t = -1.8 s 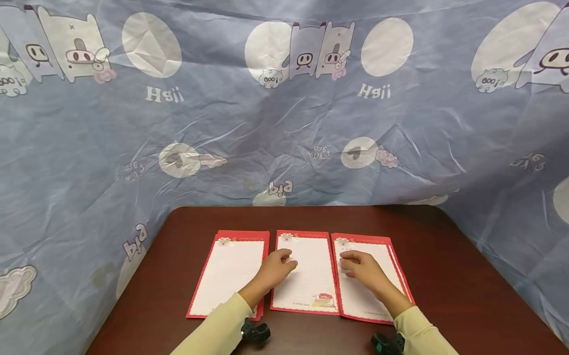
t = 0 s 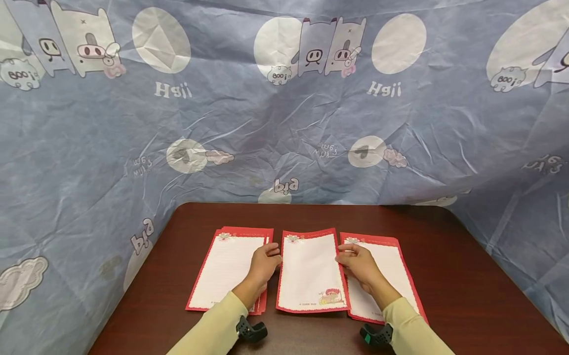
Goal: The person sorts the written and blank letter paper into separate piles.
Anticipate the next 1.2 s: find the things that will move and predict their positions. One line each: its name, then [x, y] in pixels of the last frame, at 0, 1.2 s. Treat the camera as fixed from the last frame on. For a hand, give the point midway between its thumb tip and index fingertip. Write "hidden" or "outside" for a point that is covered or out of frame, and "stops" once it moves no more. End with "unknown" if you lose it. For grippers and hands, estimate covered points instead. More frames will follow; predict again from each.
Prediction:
red-bordered letter paper stack: [310, 271] [239, 270]
left hand: [286, 252] [222, 252]
right hand: [343, 253] [273, 254]

